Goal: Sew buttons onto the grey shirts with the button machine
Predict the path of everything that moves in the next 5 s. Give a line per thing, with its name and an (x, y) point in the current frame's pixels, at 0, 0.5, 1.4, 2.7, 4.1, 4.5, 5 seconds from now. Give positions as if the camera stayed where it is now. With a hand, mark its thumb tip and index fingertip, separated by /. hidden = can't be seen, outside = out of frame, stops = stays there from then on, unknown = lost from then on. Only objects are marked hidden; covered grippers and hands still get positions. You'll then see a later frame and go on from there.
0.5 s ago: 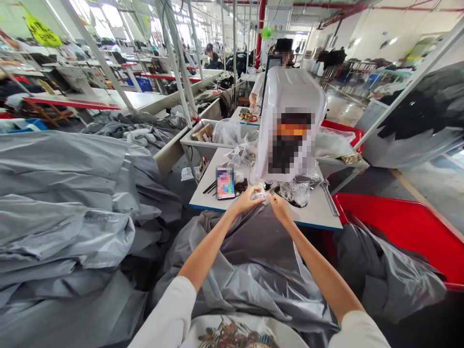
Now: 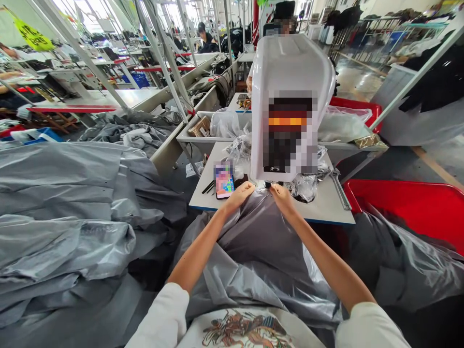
grey shirt: (254, 256) (253, 266) (334, 317) (268, 259) (267, 256) (266, 254) (260, 254)
left hand: (257, 187)/(253, 191) (256, 220)/(255, 221) outside (270, 266)/(272, 269) (272, 259)/(279, 260) (262, 257)/(269, 257) (251, 249)/(254, 239)
right hand: (270, 184)/(277, 195) (268, 233)/(272, 233) unknown

